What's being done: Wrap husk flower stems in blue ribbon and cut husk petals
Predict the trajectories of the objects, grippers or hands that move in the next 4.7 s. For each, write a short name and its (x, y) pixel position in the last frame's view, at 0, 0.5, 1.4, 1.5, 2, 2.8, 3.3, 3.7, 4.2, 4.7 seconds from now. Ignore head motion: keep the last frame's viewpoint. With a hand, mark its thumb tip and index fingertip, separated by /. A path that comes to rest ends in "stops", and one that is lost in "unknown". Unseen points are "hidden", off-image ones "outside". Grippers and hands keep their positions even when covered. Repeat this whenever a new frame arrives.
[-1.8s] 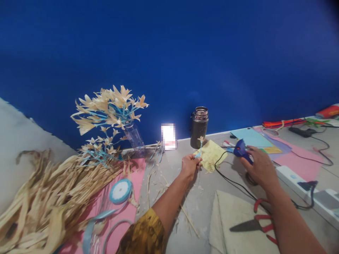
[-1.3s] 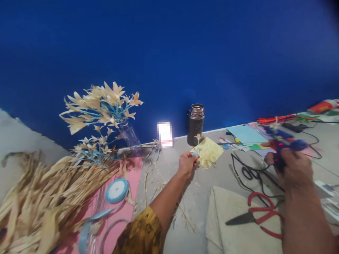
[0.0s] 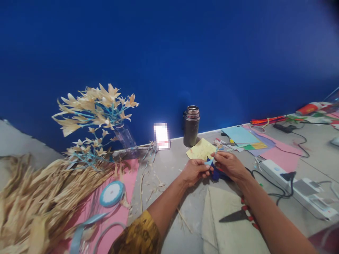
blue hot glue gun: (217, 174) (217, 174) (217, 174) (217, 174) (217, 174) (225, 157) (215, 159) (215, 160) (215, 160) (226, 158)
husk flower with blue-wrapped stem: (211, 161) (213, 160) (215, 160) (216, 161) (208, 155) (193, 152) (196, 153) stops
left hand: (213, 167)/(210, 169) (212, 161)/(211, 168) (215, 165)/(213, 169) (215, 166)/(212, 167) (206, 162)/(203, 163) (193, 157)/(191, 159) (196, 159)/(193, 160) stops
right hand: (214, 155)/(211, 157) (215, 153)/(221, 159) (218, 154)/(217, 157) (219, 154)/(218, 158) (217, 159)/(215, 158) (226, 161)/(220, 163) (217, 165)/(213, 168) (216, 165)/(215, 169) (217, 165)/(215, 170) (226, 163)/(224, 163)

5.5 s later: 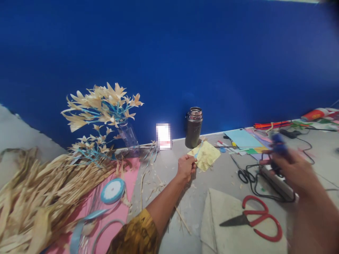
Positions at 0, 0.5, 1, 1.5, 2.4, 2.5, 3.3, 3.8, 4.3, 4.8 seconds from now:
blue hot glue gun: (279, 150) (219, 175) (216, 174) stops
husk flower with blue-wrapped stem: (198, 152) (199, 153) (207, 158) (210, 159) (213, 161) (214, 161) (211, 162) (169, 158) (159, 170) (155, 165)
left hand: (198, 159)/(195, 161) (199, 159)/(196, 161) (206, 164)/(202, 165) (208, 166)/(206, 166) (212, 165)/(210, 168) (211, 165)/(210, 169) (207, 164)/(209, 168) (172, 168)/(169, 171) (164, 177)/(159, 182) (159, 174)/(154, 180)
right hand: (266, 155)/(266, 151) (226, 180)/(219, 170) (211, 152)/(207, 154) (210, 152)/(214, 158) (212, 154)/(216, 162) (212, 154)/(217, 163) (213, 154)/(217, 163) (208, 165)/(208, 167) (211, 158)/(211, 164) (208, 164)/(207, 167)

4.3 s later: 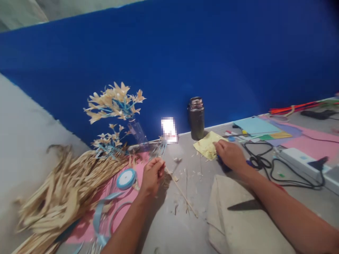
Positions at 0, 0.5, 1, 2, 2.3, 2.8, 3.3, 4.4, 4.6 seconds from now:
husk flower with blue-wrapped stem: (162, 154) (158, 150) (161, 154) (172, 153) (141, 145) (129, 125) (144, 144) (152, 154) (151, 153)
left hand: (166, 159)/(163, 165) (163, 157)/(159, 164) (170, 163)/(168, 168) (171, 165)/(170, 169) (145, 154)/(144, 160) (130, 136)/(135, 139) (148, 155)/(146, 159) (155, 161)/(153, 165) (154, 160)/(153, 165)
right hand: (215, 144)/(217, 151) (213, 150)/(213, 154) (214, 150)/(214, 155) (217, 148)/(221, 152) (209, 167)/(208, 164) (159, 250)/(162, 250) (183, 160)/(184, 164) (170, 173)/(171, 173) (170, 172)/(172, 174)

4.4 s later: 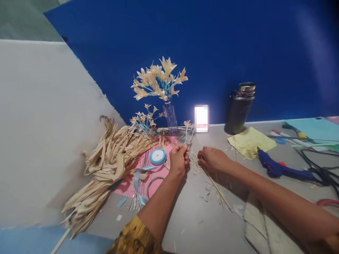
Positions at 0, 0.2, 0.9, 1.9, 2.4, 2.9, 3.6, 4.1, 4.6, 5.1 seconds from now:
right hand: (201, 160)/(200, 160) (201, 160)/(201, 161) (217, 139)/(214, 137) (210, 162)/(211, 165) (208, 158)/(209, 161) (211, 156)/(210, 157) (216, 147)/(219, 152) (221, 139)/(221, 142) (217, 145)/(215, 146) (222, 136)/(218, 134)

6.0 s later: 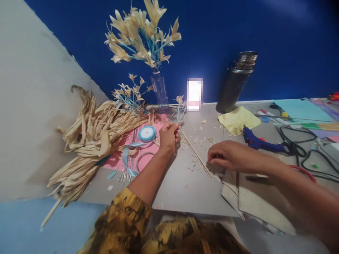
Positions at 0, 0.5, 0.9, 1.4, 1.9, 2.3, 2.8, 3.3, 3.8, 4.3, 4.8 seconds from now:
husk flower with blue-wrapped stem: (177, 115) (181, 117) (180, 117) (195, 122) (202, 128) (204, 129) (203, 128) (200, 126) stops
small white piece of tape: hidden (190, 167) (188, 168) (200, 133) (199, 136) (200, 135) (199, 137) (197, 135) stops
left hand: (180, 124)/(177, 128) (183, 125)/(180, 130) (182, 125)/(180, 130) (194, 130)/(190, 136) (199, 135)/(194, 140) (200, 135)/(198, 138) (199, 136)/(197, 140) (196, 133)/(196, 137) (200, 134)/(196, 140) (202, 135)/(196, 140) (202, 137)/(196, 141)
right hand: (212, 158)/(211, 162) (196, 159)/(196, 162) (190, 169)/(191, 167) (200, 134)/(202, 133) (199, 138)/(199, 132) (199, 140)/(200, 134) (199, 142)/(198, 135) (198, 134)/(200, 141) stops

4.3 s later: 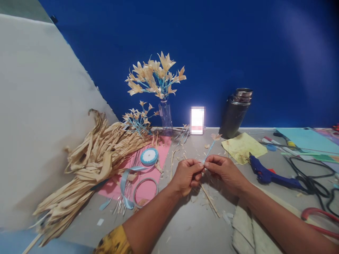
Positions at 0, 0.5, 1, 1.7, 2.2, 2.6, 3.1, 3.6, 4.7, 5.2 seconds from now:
husk flower with blue-wrapped stem: (208, 154) (208, 153) (215, 149) (215, 149) (214, 149) (213, 149) (210, 149) (208, 149) (179, 145) (177, 143)
small white piece of tape: (203, 163) (202, 163) (211, 158) (208, 156) (208, 158) (207, 159) (206, 160) (205, 160) (195, 187) hidden
left hand: (207, 164)/(201, 168) (208, 166)/(201, 169) (209, 167)/(205, 172) (202, 158)/(202, 167) (212, 168)/(210, 174) (212, 169)/(210, 175) (212, 170)/(209, 177) (212, 169)/(209, 175) (186, 148)/(181, 153) (183, 146)/(180, 149)
right hand: (203, 163)/(206, 167) (202, 162)/(206, 168) (210, 158)/(215, 164) (208, 157)/(214, 165) (209, 159)/(213, 167) (208, 160)/(212, 168) (208, 161)/(213, 168) (205, 162)/(210, 168) (202, 192)/(204, 196) (202, 170)/(205, 180)

